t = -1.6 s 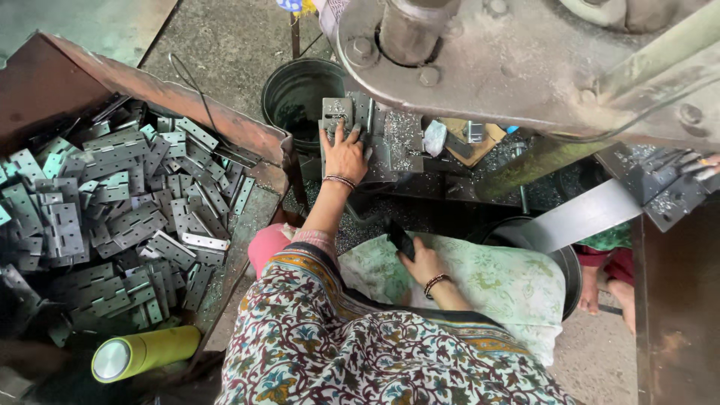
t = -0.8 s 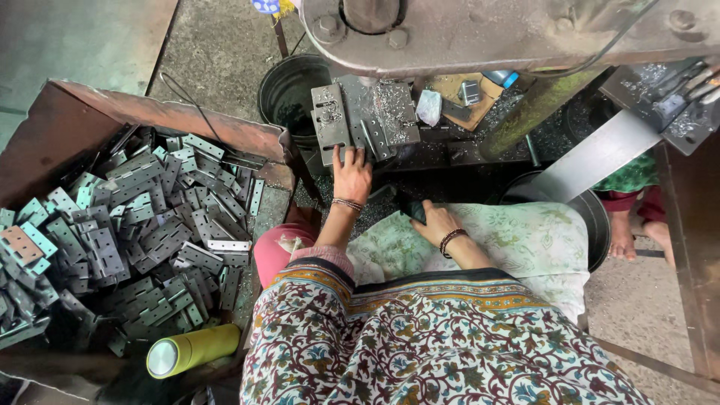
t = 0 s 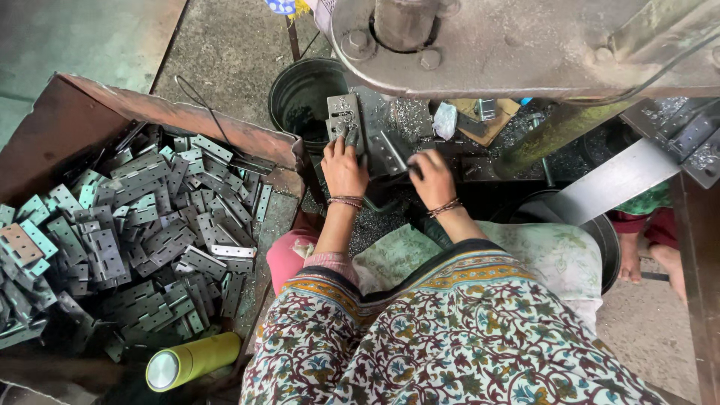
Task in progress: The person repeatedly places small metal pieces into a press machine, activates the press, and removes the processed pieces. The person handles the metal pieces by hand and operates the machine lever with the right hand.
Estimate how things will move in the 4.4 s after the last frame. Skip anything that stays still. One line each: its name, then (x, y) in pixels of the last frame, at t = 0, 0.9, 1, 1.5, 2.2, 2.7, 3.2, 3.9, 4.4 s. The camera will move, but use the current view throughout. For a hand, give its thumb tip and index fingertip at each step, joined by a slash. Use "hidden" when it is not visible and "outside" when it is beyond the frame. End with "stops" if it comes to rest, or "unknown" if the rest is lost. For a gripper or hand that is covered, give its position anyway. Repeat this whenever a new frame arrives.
press lever with dark wrapped handle: (425, 220) (420, 229) (420, 232) (415, 230) (413, 232) (420, 227) (414, 223) (415, 233) (420, 226)
steel butt hinge: (391, 152) (379, 136) (378, 139) (378, 130) (377, 122) (377, 115) (377, 105) (380, 104) (371, 102)
left hand: (364, 158)/(353, 150) (379, 166)/(377, 164) (382, 166)/(376, 163) (380, 164)/(375, 160) (376, 154)/(373, 151) (373, 147)/(371, 144) (378, 148)/(374, 144) (381, 146)/(375, 142) (270, 202)/(264, 186)
right hand: (414, 171)/(416, 162) (423, 249)/(431, 226) (422, 246)/(430, 222) (421, 246)/(429, 222) (418, 249)/(426, 226) (424, 247)/(431, 225) (416, 240)/(425, 220) (415, 246)/(424, 224) (424, 241)/(433, 223)

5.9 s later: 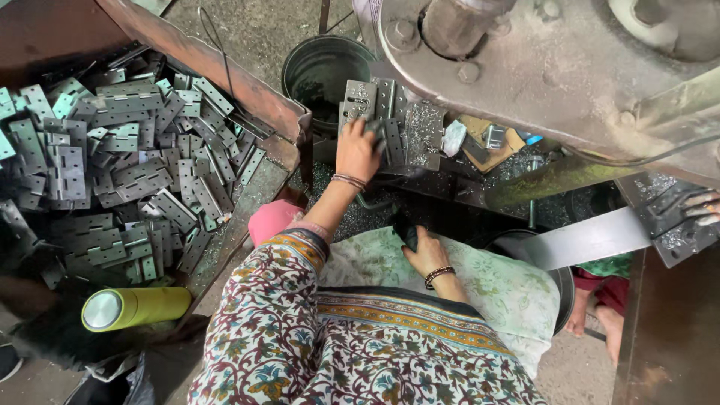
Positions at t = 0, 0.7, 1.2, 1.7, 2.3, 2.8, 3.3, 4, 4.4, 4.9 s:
steel butt hinge: (389, 143) (390, 140) (388, 137) (387, 136) (387, 123) (386, 113) (386, 109) (393, 101) stops
left hand: (383, 145)/(375, 128) (384, 167)/(380, 156) (383, 166)/(377, 159) (381, 160)/(375, 154) (379, 151)/(375, 145) (379, 138)/(374, 132) (381, 145)/(375, 140) (381, 130)/(380, 125) (379, 126)/(377, 122) (379, 122)/(379, 118)

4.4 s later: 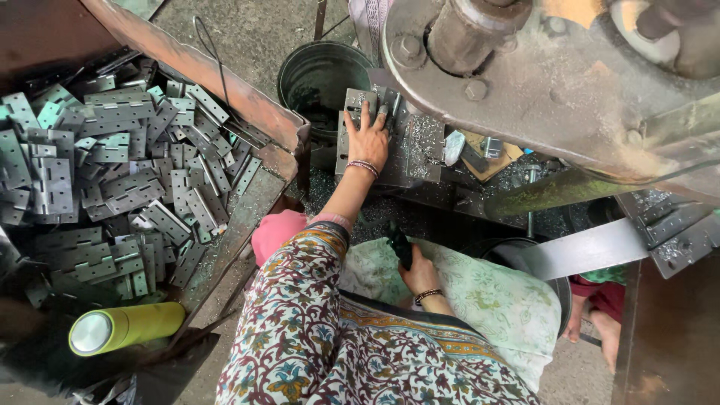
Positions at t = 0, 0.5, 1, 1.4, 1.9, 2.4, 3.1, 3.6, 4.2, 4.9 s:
press lever with dark wrapped handle: (401, 246) (400, 244) (397, 245) (411, 237) (413, 231) (425, 244) (412, 226) (408, 251) (409, 242) (408, 240)
steel butt hinge: (395, 110) (395, 106) (390, 112) (388, 138) (389, 165) (406, 174) (395, 167) (391, 150) (394, 138) (391, 133)
left hand: (384, 134)/(381, 129) (384, 131)/(383, 126) (380, 134)/(379, 125) (381, 165)/(376, 155) (375, 193)/(374, 185) (381, 176)/(382, 168) (389, 193)/(384, 177) (391, 174)/(384, 169) (386, 163)/(383, 161) (387, 158)/(383, 154)
right hand: (400, 261)/(412, 242) (398, 261)/(412, 238) (397, 263)/(407, 243) (409, 253)/(421, 236) (412, 247)/(424, 231) (426, 191)/(433, 178) (407, 228)/(409, 204) (410, 271)/(422, 244) (412, 266)/(425, 237) (412, 261)/(424, 236)

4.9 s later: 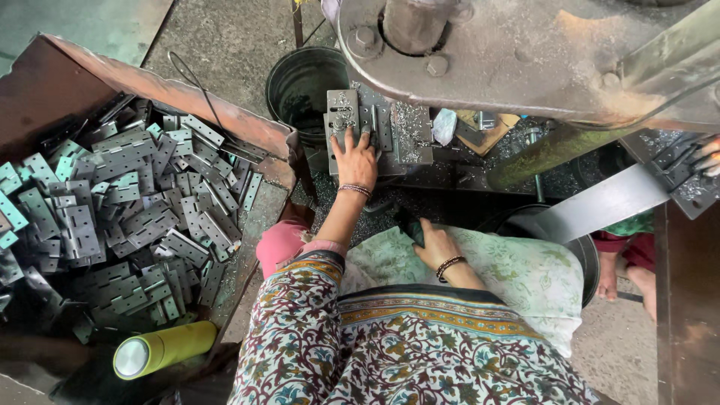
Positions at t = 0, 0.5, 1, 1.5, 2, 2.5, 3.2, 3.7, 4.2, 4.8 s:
press lever with dark wrapped handle: (411, 228) (414, 233) (409, 239) (419, 230) (412, 234) (423, 227) (425, 220) (418, 220) (414, 225) (414, 224)
steel butt hinge: (375, 127) (380, 125) (383, 117) (382, 108) (389, 102) (369, 96) stops
steel butt hinge: hidden hidden hidden hidden hidden hidden (226, 207) (304, 150) (379, 145) (375, 140)
left hand: (374, 151)/(371, 149) (375, 154)/(373, 149) (379, 146)/(377, 141) (381, 153)/(376, 152) (387, 147)/(381, 146) (261, 179)/(250, 175) (239, 208)/(218, 213) (295, 154)/(277, 138) (381, 171)/(373, 162) (379, 162)/(373, 156)

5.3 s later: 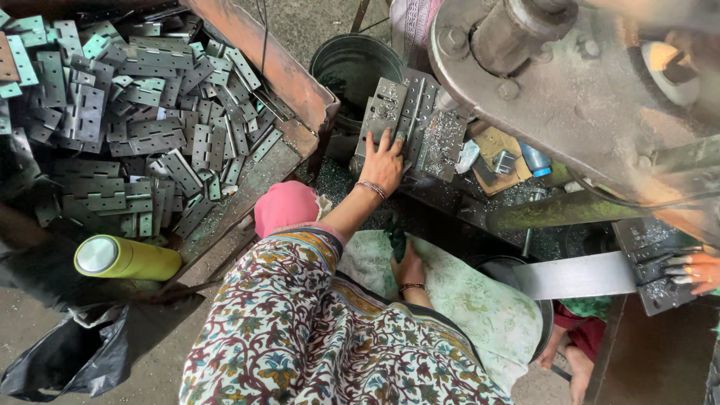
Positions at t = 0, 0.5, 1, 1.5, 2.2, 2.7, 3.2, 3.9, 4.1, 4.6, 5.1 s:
steel butt hinge: (408, 139) (410, 132) (408, 129) (411, 128) (408, 131) (405, 131) (407, 127) (408, 119) (409, 111) (418, 108) (400, 143)
left hand: (399, 166)/(395, 161) (399, 154)/(397, 150) (399, 153)/(398, 149) (398, 153)/(395, 152) (397, 153)/(397, 145) (396, 154)/(393, 150) (397, 151)/(395, 146) (395, 143)/(395, 138) (396, 133)/(395, 128) (402, 129)/(401, 124) (383, 176)/(383, 166)

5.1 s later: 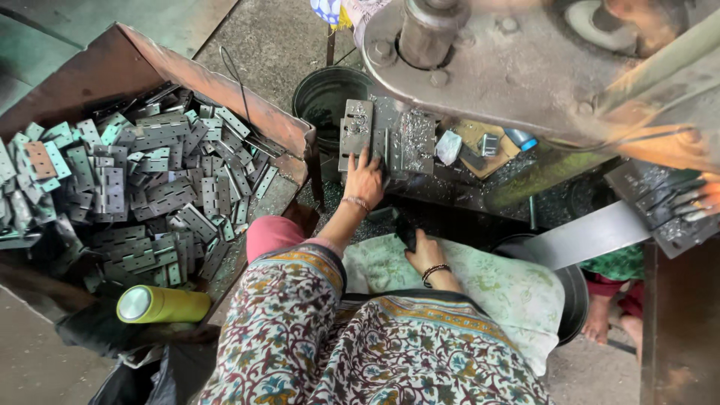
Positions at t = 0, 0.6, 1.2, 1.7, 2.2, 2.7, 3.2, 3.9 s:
steel butt hinge: (387, 150) (386, 159) (390, 167) (386, 154) (388, 143) (387, 140) (389, 137) (389, 124)
left hand: (379, 183)/(377, 174) (377, 168)/(370, 166) (366, 165)/(360, 144) (382, 178)/(378, 174) (383, 171)/(380, 169) (381, 164)/(380, 161) (381, 162)/(380, 156) (387, 152)/(382, 152)
right hand: (406, 251)/(417, 233) (407, 253)/(417, 234) (418, 176)/(420, 169) (397, 237)/(403, 211) (396, 260)/(409, 235) (408, 258)/(418, 237) (402, 261)/(414, 241) (403, 261)/(415, 242)

